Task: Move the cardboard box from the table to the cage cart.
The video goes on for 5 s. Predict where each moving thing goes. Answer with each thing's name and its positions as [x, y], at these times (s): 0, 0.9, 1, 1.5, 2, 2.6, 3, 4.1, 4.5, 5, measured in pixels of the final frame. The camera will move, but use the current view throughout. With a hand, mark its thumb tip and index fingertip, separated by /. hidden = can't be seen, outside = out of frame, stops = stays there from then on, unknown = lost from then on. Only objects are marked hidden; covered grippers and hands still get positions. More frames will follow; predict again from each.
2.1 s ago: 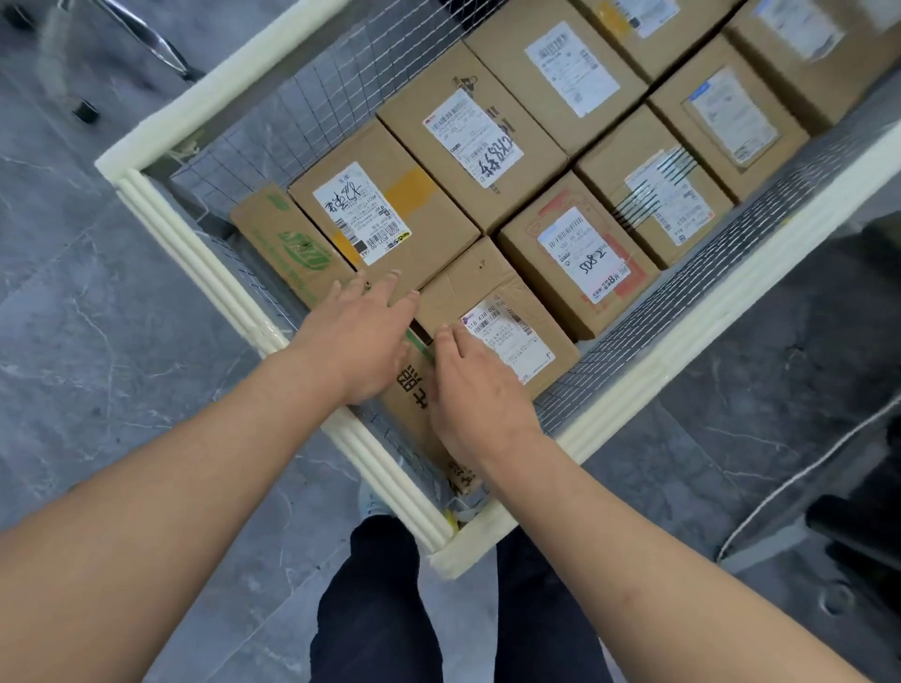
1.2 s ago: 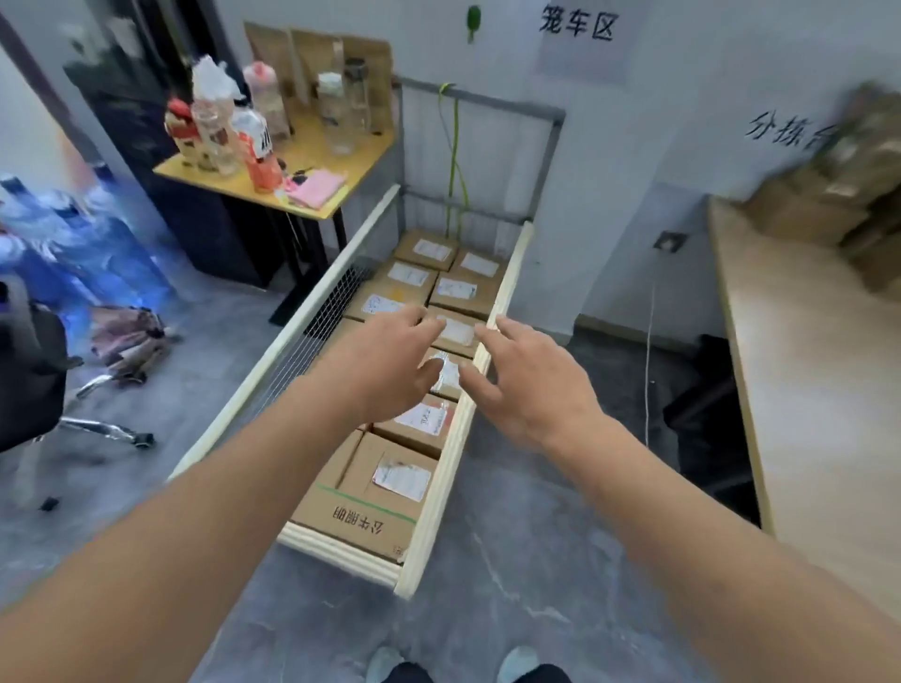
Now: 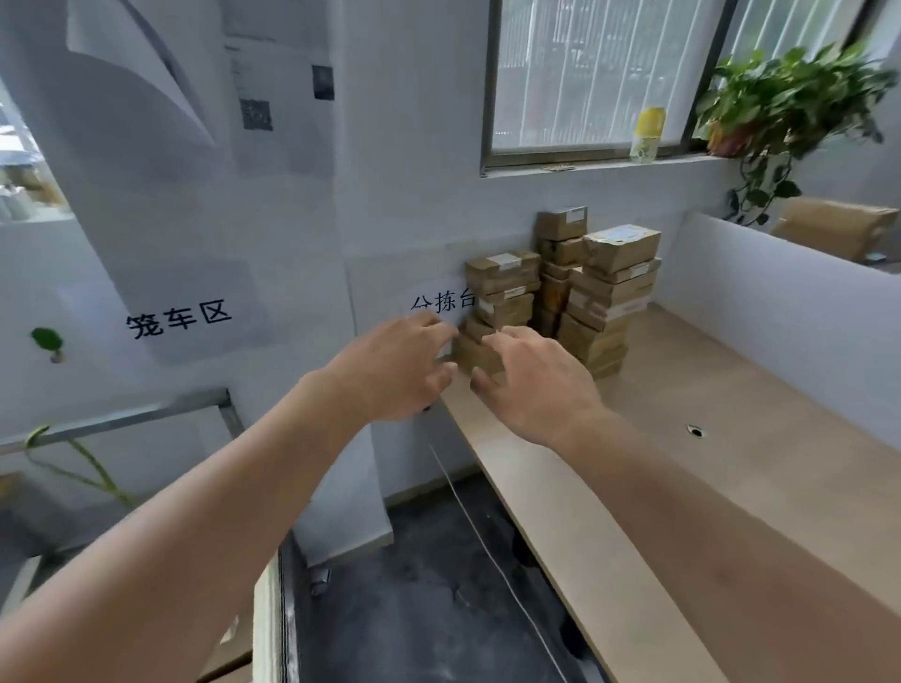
narrow cardboard box with a hole: [503, 270] [503, 270] [503, 270] [503, 270] [518, 269] [517, 260] [507, 263] [356, 417] [246, 492] [140, 544]
taped cardboard box with a large label: [621, 248] [621, 248] [621, 248] [621, 248] [626, 247] [608, 238] [578, 246] [416, 378] [307, 429] [190, 471]
left hand: [453, 362]/[447, 340] [523, 264]/[524, 253] [521, 260]/[522, 252] [513, 268]/[517, 257] [519, 275]/[526, 257] [519, 266]/[522, 246] [515, 274]/[510, 249] [386, 432]/[356, 401] [290, 496]/[243, 476] [186, 521]/[125, 524]
right hand: [471, 367]/[488, 349] [551, 259]/[562, 254] [554, 254]/[568, 248] [566, 238]/[593, 221] [577, 248]/[608, 234] [564, 243]/[597, 222] [544, 258]/[572, 234] [403, 419]/[412, 374] [299, 484]/[302, 426] [206, 514]/[189, 475]

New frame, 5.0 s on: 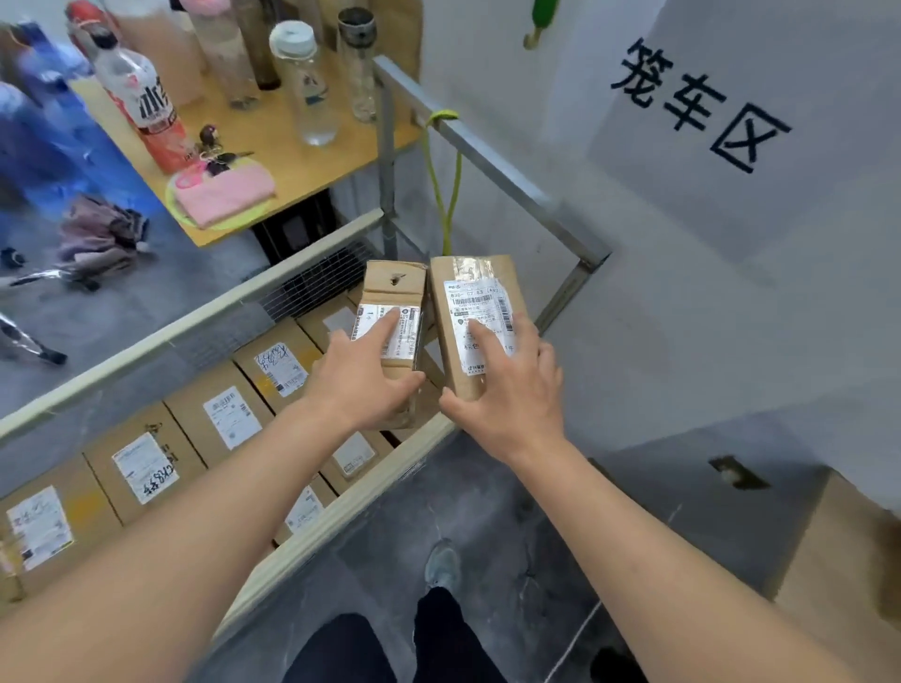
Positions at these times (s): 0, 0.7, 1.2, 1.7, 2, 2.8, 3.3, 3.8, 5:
narrow cardboard box with a hole: [389, 328] [344, 301] [354, 297] [374, 288] stops
taped cardboard box with a large label: [480, 323] [393, 293] [394, 281] [399, 269] [401, 271] [410, 277] stops
left hand: [424, 367]/[395, 301] [372, 317]/[346, 289] [382, 309]/[355, 287] [388, 310]/[370, 287] [389, 310]/[372, 289] [358, 282]/[352, 267] [362, 169]/[362, 134] [567, 37]/outside outside
right hand: [439, 388]/[476, 323] [379, 332]/[393, 294] [391, 319]/[393, 281] [409, 291]/[404, 282] [404, 297]/[403, 284] [373, 270]/[378, 254] [388, 160]/[414, 163] [631, 6]/outside unknown

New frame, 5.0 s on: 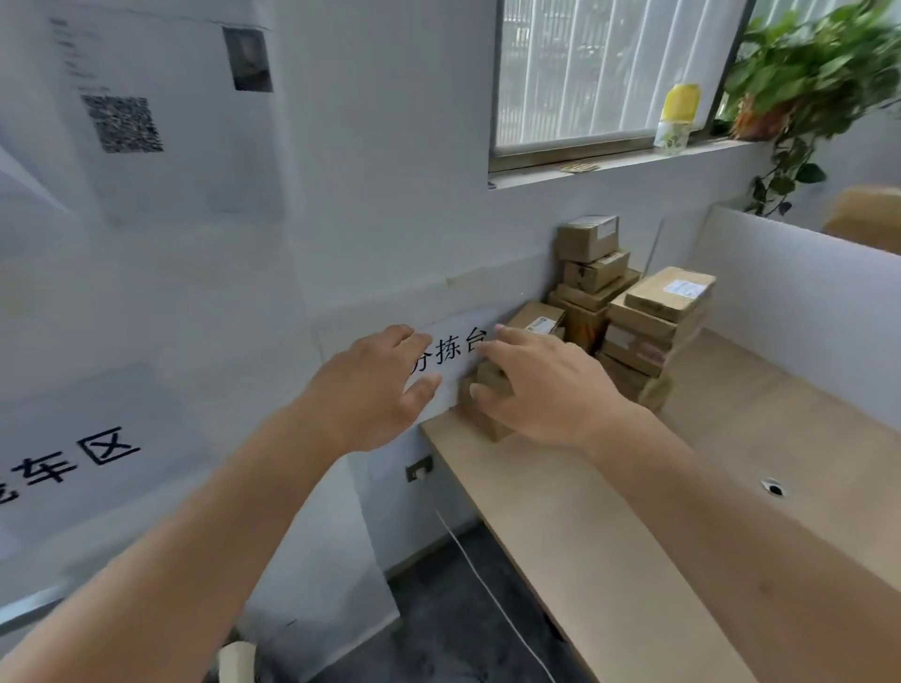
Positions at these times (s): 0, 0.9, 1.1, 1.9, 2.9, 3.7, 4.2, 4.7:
small flat cardboard box with an edge label: [536, 323] [536, 323] [536, 323] [536, 320] [503, 330] [346, 480] [142, 670] outside
flat cardboard box with a small barcode label: [672, 292] [672, 292] [672, 292] [672, 285] [588, 306] [423, 441] [234, 583] outside
left hand: [436, 369]/[429, 332] [566, 320]/[559, 303] [556, 314]/[550, 305] [549, 343]/[544, 312] [529, 355]/[506, 320] [386, 506]/[347, 464] [210, 680]/[142, 649] outside
right hand: [471, 383]/[478, 347] [620, 311]/[635, 305] [615, 300]/[630, 298] [633, 289]/[671, 280] [564, 329]/[588, 302] [410, 486]/[423, 439] [220, 654]/[236, 573] outside

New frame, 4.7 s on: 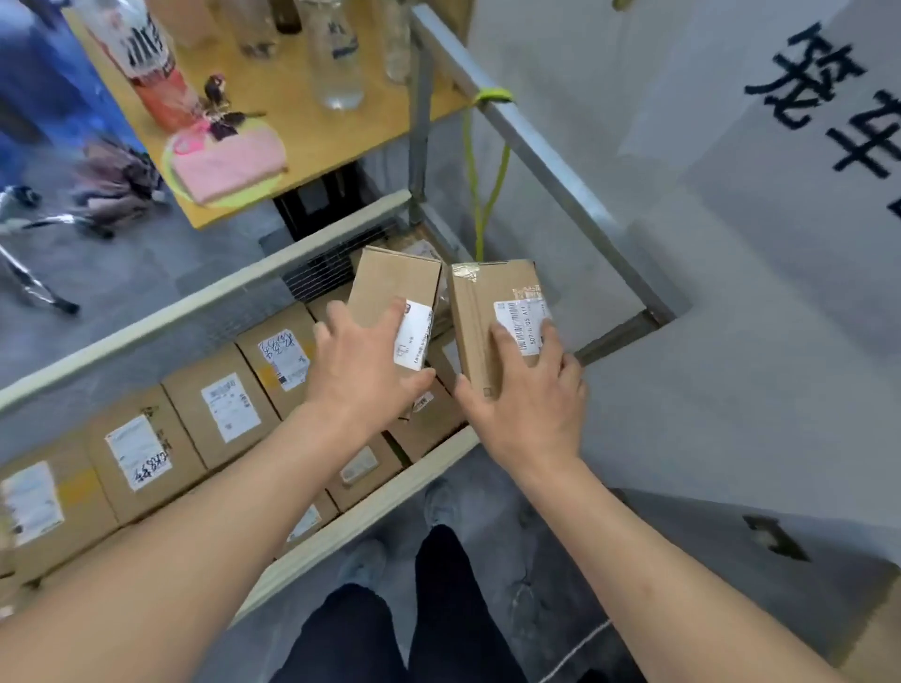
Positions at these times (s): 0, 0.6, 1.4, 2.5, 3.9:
small flat cardboard box with an edge label: [391, 310] [295, 349] [305, 341] [322, 347] [322, 347]
flat cardboard box with a small barcode label: [501, 323] [356, 322] [349, 320] [357, 328] [357, 328]
left hand: [435, 364]/[397, 293] [337, 366]/[297, 337] [313, 350]/[297, 327] [324, 351]/[316, 328] unknown
right hand: [459, 375]/[502, 324] [345, 360]/[361, 321] [344, 342]/[348, 318] [355, 337]/[350, 322] unknown

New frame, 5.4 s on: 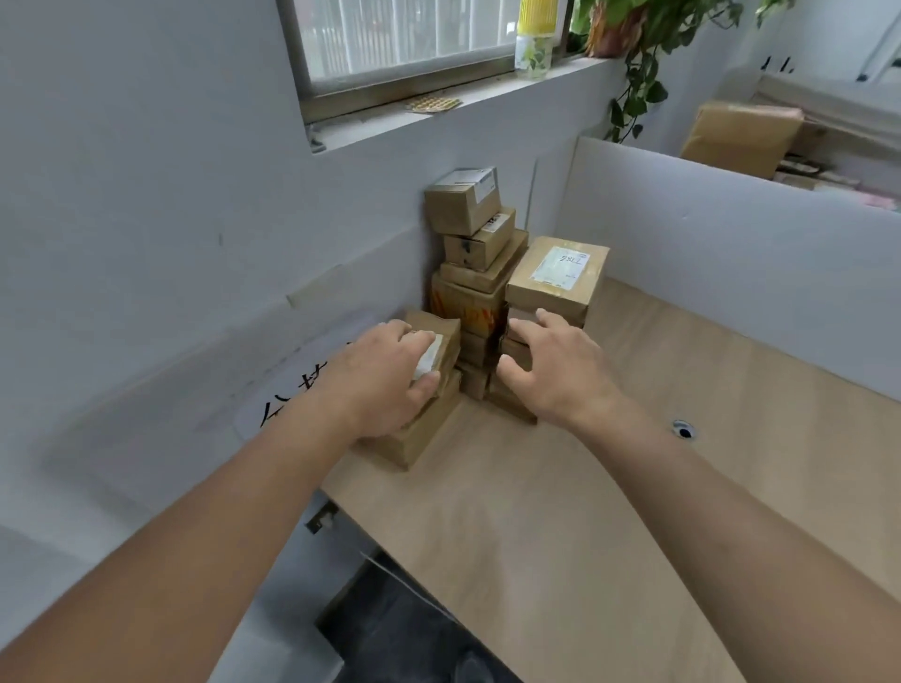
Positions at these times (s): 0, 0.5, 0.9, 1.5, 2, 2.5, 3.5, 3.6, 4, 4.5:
small crumpled cardboard box: [425, 349] [425, 349] [424, 346] [412, 347] [366, 396] [281, 500] outside outside hidden hidden
wide cardboard box marked 7786: [559, 276] [559, 276] [559, 278] [548, 286] [495, 356] [403, 430] outside outside hidden hidden
left hand: [438, 367]/[435, 329] [451, 351]/[441, 332] [450, 357]/[435, 326] [437, 363]/[417, 319] [398, 426]/[367, 363] [329, 528]/[271, 467] outside outside unknown
right hand: [499, 352]/[513, 317] [506, 276]/[546, 252] [499, 288]/[546, 255] [495, 313]/[538, 270] [443, 421]/[479, 348] [363, 519]/[387, 424] outside outside unknown

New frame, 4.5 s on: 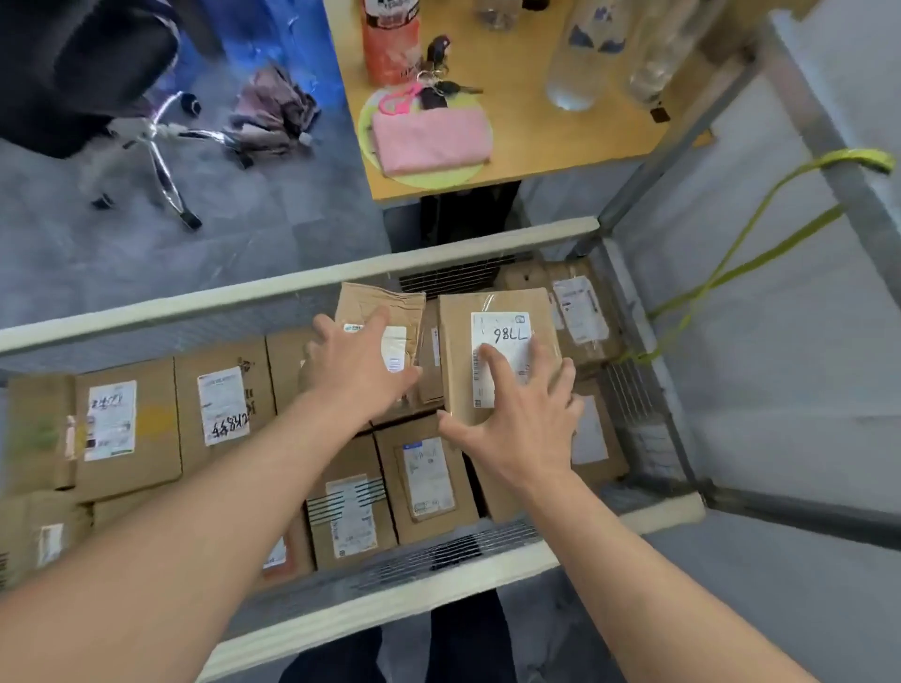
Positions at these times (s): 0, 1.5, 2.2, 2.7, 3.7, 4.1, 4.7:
small crumpled cardboard box: [377, 339] [417, 343] [411, 350] [411, 350] [411, 350] hidden hidden
wide cardboard box marked 7786: [500, 358] [476, 331] [467, 345] [467, 345] hidden hidden hidden
left hand: [423, 366]/[385, 310] [435, 346]/[412, 313] [412, 358]/[400, 327] [399, 394]/[400, 345] unknown
right hand: [440, 413]/[486, 345] [471, 365]/[468, 329] [445, 354]/[445, 333] [430, 392]/[452, 357] unknown

